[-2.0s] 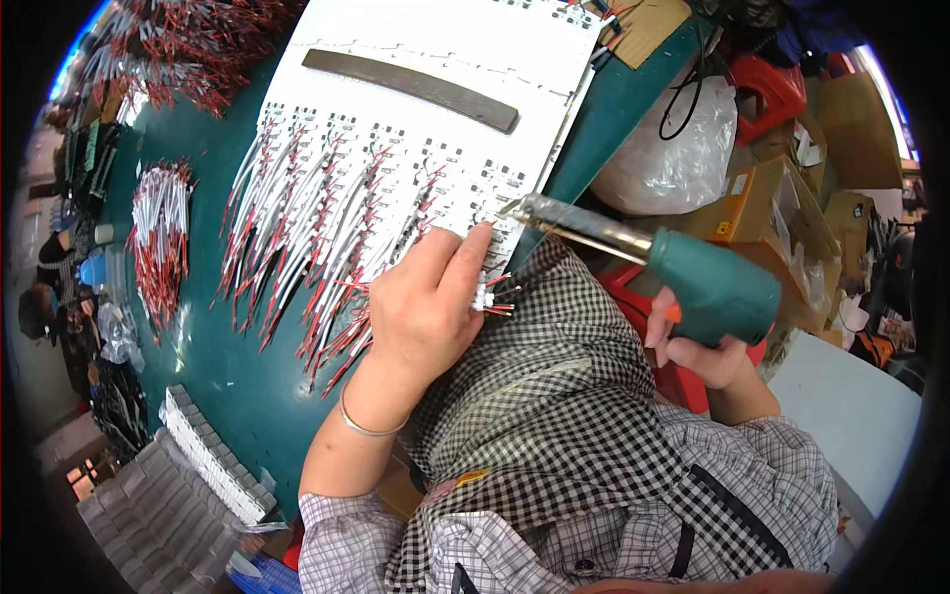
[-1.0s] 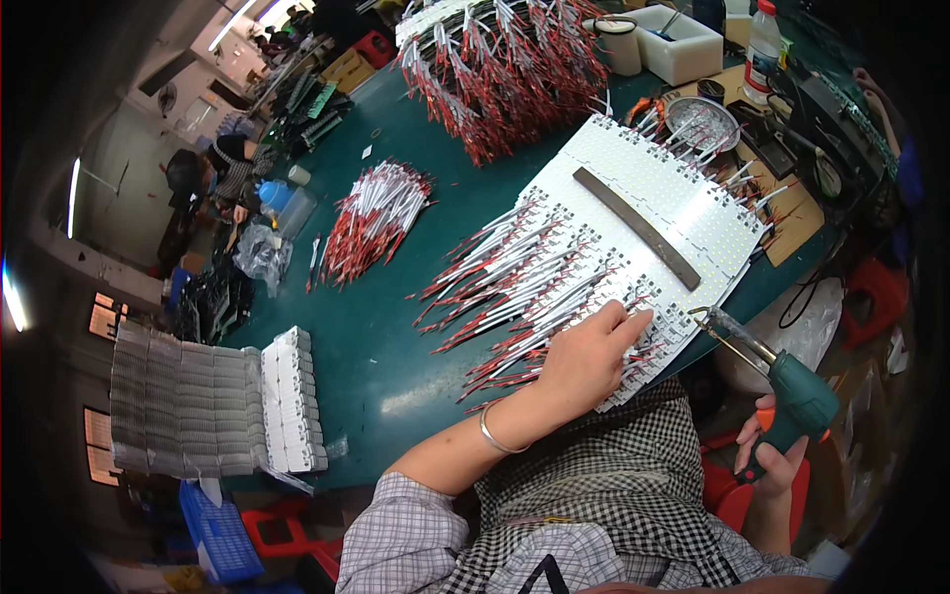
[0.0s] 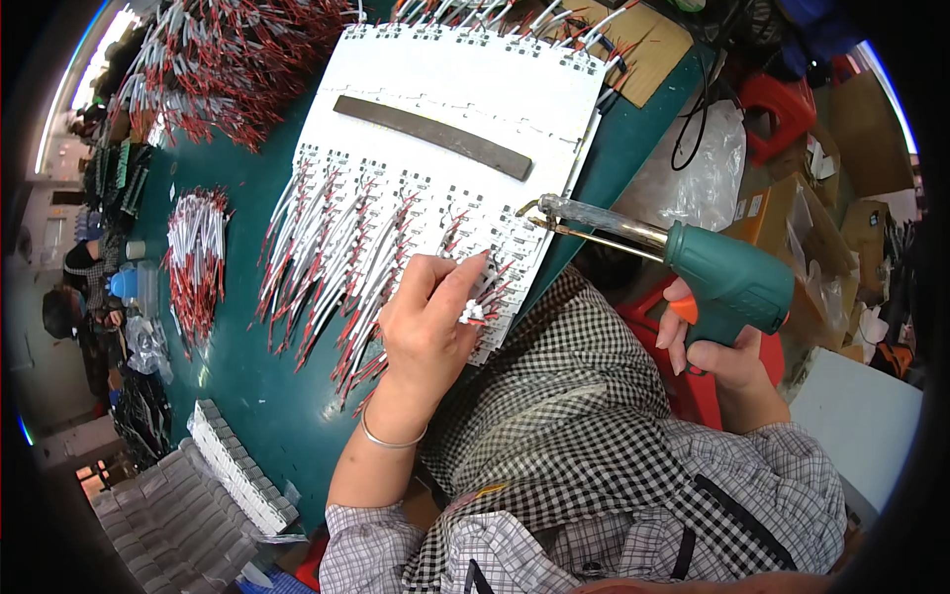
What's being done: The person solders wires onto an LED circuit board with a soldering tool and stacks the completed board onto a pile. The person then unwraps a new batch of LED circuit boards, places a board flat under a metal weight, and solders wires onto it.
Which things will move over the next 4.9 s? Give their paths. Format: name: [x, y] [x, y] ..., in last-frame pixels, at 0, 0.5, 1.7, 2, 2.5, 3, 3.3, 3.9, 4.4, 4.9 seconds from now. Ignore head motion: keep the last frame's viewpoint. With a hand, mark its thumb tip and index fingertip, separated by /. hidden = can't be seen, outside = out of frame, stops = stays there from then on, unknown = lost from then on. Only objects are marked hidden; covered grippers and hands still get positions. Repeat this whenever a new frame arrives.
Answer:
green soldering gun: [712, 270] [702, 273] [671, 274] [704, 256] [709, 286] [690, 292] [698, 295] [744, 254] [732, 252] [721, 253]
small bunch of red and white wires: [471, 312] [489, 303] [485, 302] [486, 302] [476, 294] [491, 300] [498, 301] [436, 308] [476, 275] [476, 279]
left hand: [456, 300]/[477, 256] [461, 292]/[488, 246] [465, 291]/[488, 247] [464, 292]/[490, 249] [460, 286]/[496, 245] [462, 293]/[499, 250] [470, 287]/[501, 250] [470, 279]/[468, 259] [456, 276]/[484, 195] [456, 280]/[486, 230]
right hand: [692, 352]/[670, 284] [683, 354]/[659, 290] [655, 348]/[650, 329] [687, 337]/[670, 279] [690, 361]/[681, 322] [665, 363]/[668, 353] [672, 371]/[664, 337] [716, 349]/[708, 269] [706, 337]/[695, 273] [696, 342]/[686, 280]

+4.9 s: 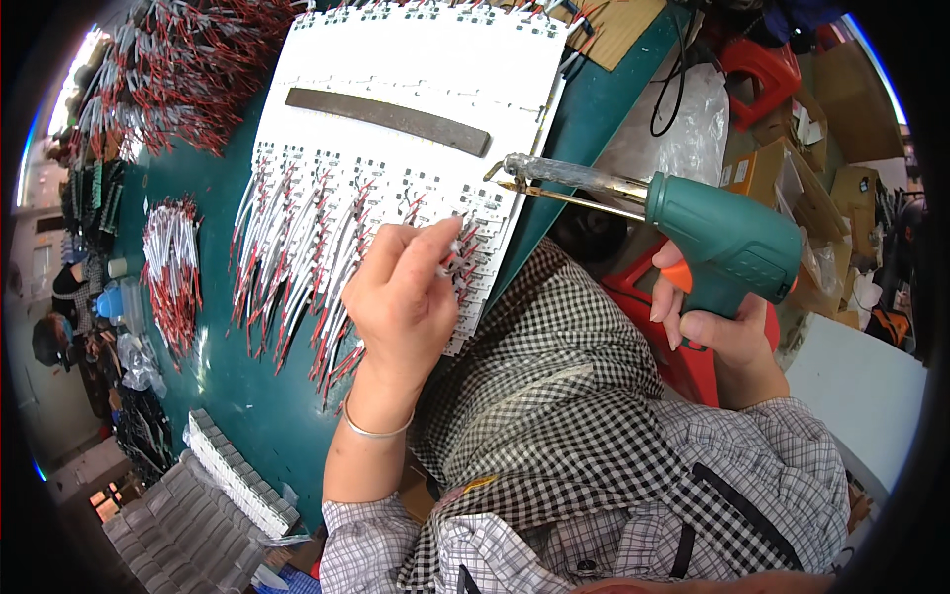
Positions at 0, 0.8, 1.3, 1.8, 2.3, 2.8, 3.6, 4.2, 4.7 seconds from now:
green soldering gun: [708, 226] [681, 238] [662, 240] [704, 203] [714, 241] [682, 257] [699, 246] [664, 251] [689, 226]
small bunch of red and white wires: [444, 267] [461, 271] [462, 270] [462, 268] [457, 265] [467, 267] [475, 269] [483, 277] [484, 275]
left hand: [424, 269]/[449, 215] [437, 265]/[465, 217] [442, 264]/[464, 216] [440, 267]/[463, 217] [438, 264]/[472, 214] [440, 263]/[475, 218] [449, 260]/[476, 221] [452, 264]/[470, 218] [454, 272]/[468, 216]
right hand: [685, 323]/[671, 256] [668, 325]/[655, 279] [652, 321]/[638, 289] [694, 300]/[669, 223] [694, 341]/[676, 258] [664, 336]/[667, 330] [678, 330]/[657, 266] [651, 327]/[656, 326] [668, 326]/[648, 253]

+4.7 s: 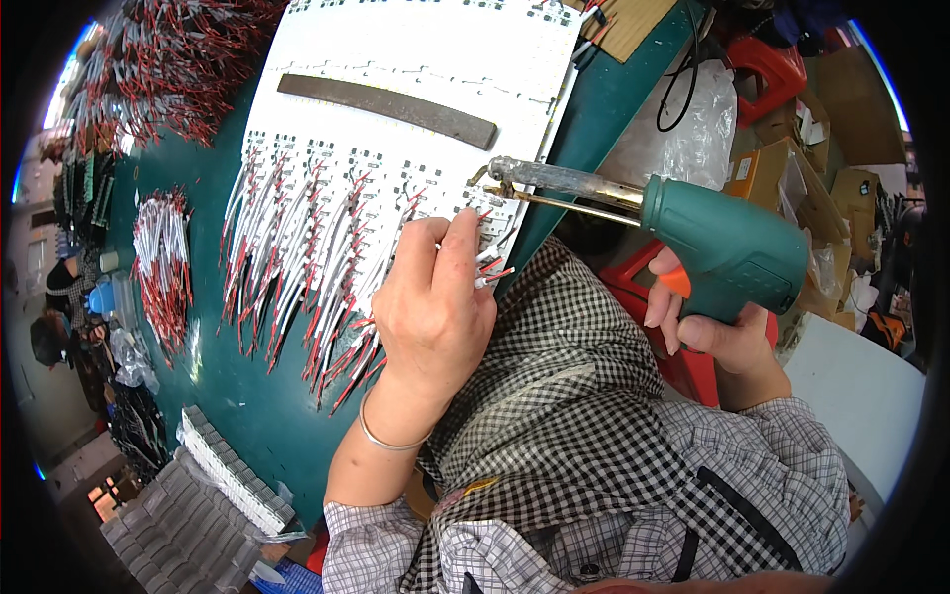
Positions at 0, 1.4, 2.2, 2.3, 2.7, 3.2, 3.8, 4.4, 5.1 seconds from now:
green soldering gun: [707, 230] outside outside outside outside stops
dark flat metal bar: [389, 104] [389, 104] [389, 104] [389, 104] [365, 96] [393, 83] [702, 88] outside outside
small bunch of red and white wires: [487, 273] [360, 372] [236, 371] [222, 353] [192, 304] stops
left hand: [454, 269]/[471, 211] [378, 380]/[375, 356] [242, 345]/[236, 346] [224, 318]/[217, 321] [227, 232]/[203, 218] [273, 207]/[256, 199] [253, 221]/[241, 209] [265, 205]/[254, 190] [298, 106]/[269, 142]
right hand: [679, 332]/[660, 255] outside [672, 21]/[675, 9] [669, 34]/[683, 11] [437, 151]/[442, 104] [470, 111]/[499, 91] [711, 151]/[728, 155] [687, 29]/[709, 22] [581, 200]/[556, 166]

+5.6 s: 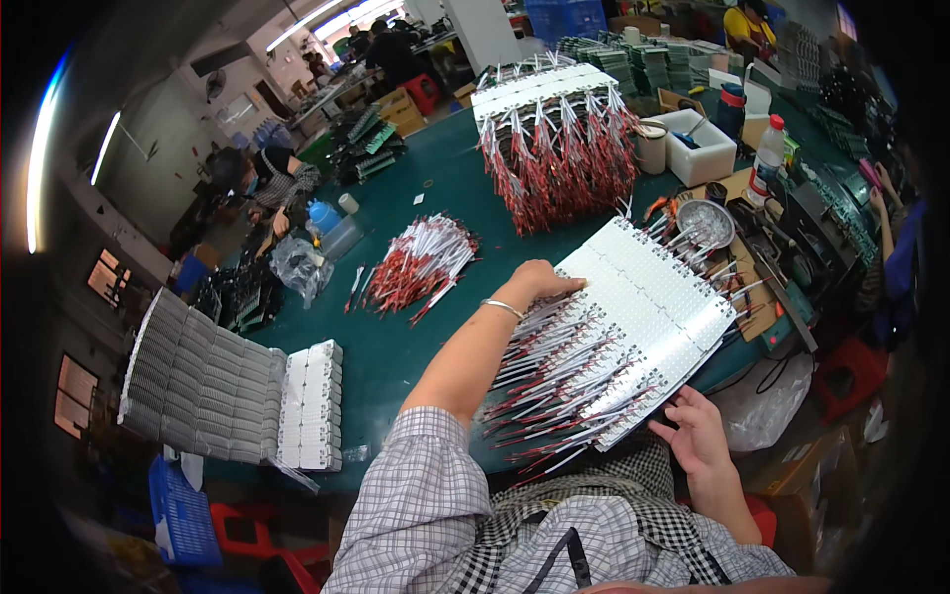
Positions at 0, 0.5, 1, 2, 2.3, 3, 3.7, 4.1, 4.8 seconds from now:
stack of wired LED boards: [623, 327] [579, 304] [513, 259] [496, 271] [481, 277] [437, 301] [427, 304] [452, 299] [452, 331]
left hand: [585, 286]/[544, 284] [529, 256]/[499, 246] [492, 265]/[462, 225] [435, 241]/[450, 212] [424, 234]/[443, 211] [434, 252]/[457, 219] [417, 216]/[444, 222] [375, 186]/[409, 181] [351, 220]/[384, 201]
right hand: [669, 411]/[667, 380] [613, 417]/[609, 385] [521, 402]/[505, 376] [544, 258]/[536, 206] [526, 267]/[516, 215] [492, 280]/[490, 243] [474, 277]/[448, 224] [514, 278]/[500, 175] [515, 280]/[486, 201]

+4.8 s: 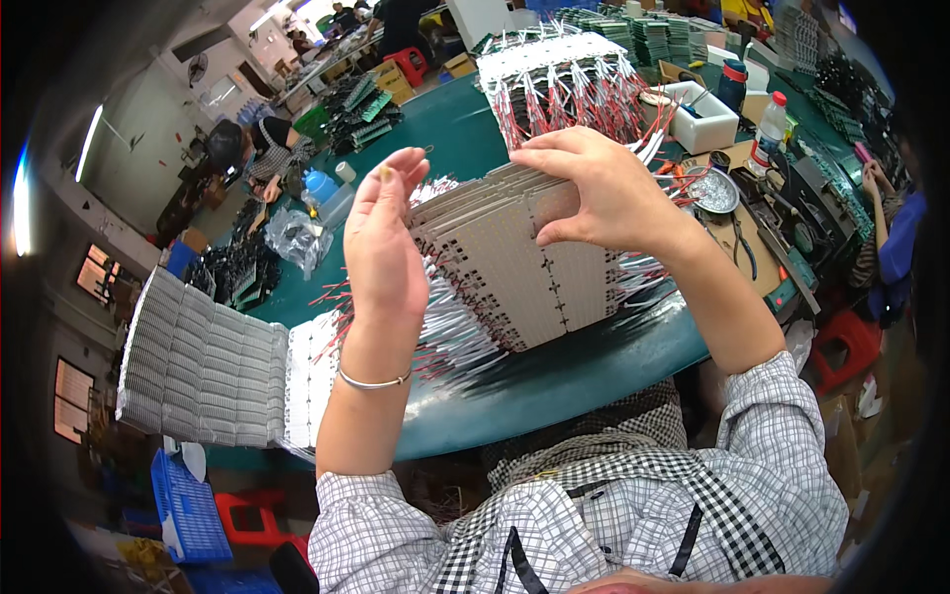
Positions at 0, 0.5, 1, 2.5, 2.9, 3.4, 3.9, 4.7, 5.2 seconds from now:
stack of wired LED boards: [522, 264] [528, 265] [538, 221] [484, 272] [514, 9] [540, 44] [537, 51] [544, 47] [544, 47]
clear plastic wrapping strip: hidden [303, 455] [303, 455] hidden hidden hidden hidden [310, 461] [322, 454]
left hand: [380, 170]/[412, 151] [418, 251]/[408, 214] [481, 329]/[455, 295] [418, 353]/[379, 313] [422, 41]/[429, 34] [476, 59]/[482, 60] [473, 59]/[476, 68] [305, 450]/[294, 457] [316, 432]/[304, 441]
right hand: [545, 232]/[519, 152] [541, 241]/[546, 185] [579, 147]/[595, 119] [591, 258]/[594, 213] outside/[587, 2] [586, 30]/[594, 34] [597, 27]/[607, 35] [460, 345]/[452, 348] [357, 406]/[361, 400]

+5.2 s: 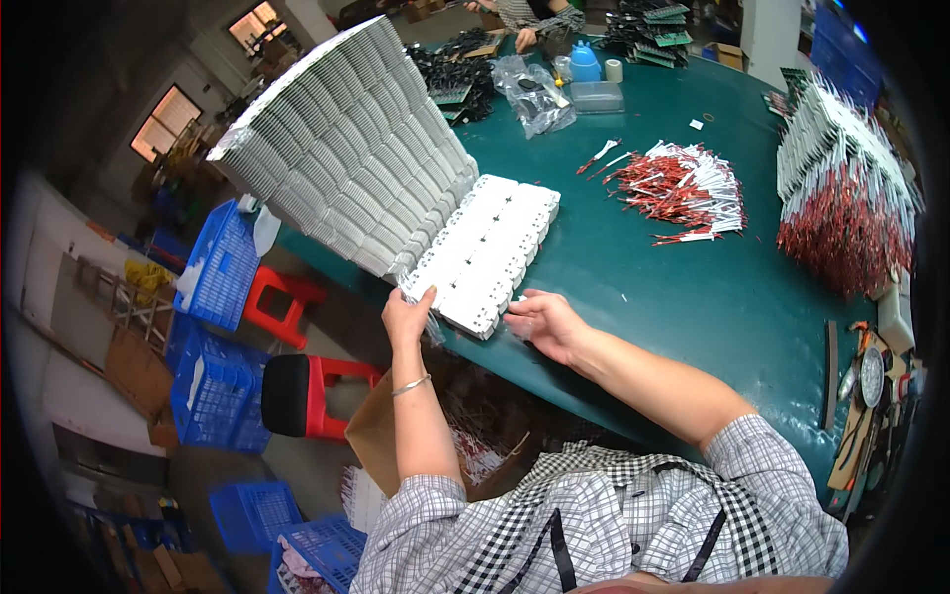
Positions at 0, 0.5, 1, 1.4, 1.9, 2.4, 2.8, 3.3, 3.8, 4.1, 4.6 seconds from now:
stack of unwired LED boards: [484, 252] [485, 240] [577, 272] [739, 300] [788, 353] [763, 321] [751, 312] [715, 307] [737, 338] [749, 345] [781, 360]
clear plastic wrapping strip: [423, 315] [424, 313] [462, 338] [612, 364] [658, 403] [689, 406] [711, 408] [736, 410] [768, 406] [804, 384] [784, 391]
clear plastic wrapping strip: hidden hidden [494, 224] [628, 221] [699, 218] hidden hidden hidden hidden hidden hidden
left hand: [431, 290]/[409, 288] [423, 286]/[412, 293] [452, 318]/[453, 321] [606, 244]/[594, 202] [677, 206]/[680, 221] [725, 323]/[716, 313] [701, 312]/[709, 309] [713, 306]/[729, 309] [714, 324]/[748, 334] [761, 345]/[771, 316] [793, 361]/[803, 353]
right hand: [514, 304]/[512, 295] [471, 280]/[478, 285] [615, 310]/[603, 296] [765, 403]/[766, 348] [785, 467]/[792, 407] [773, 428]/[786, 379] [766, 421]/[792, 371] [773, 328]/[760, 306] [780, 372]/[773, 379] [828, 343]/[826, 366] [839, 296]/[831, 324]

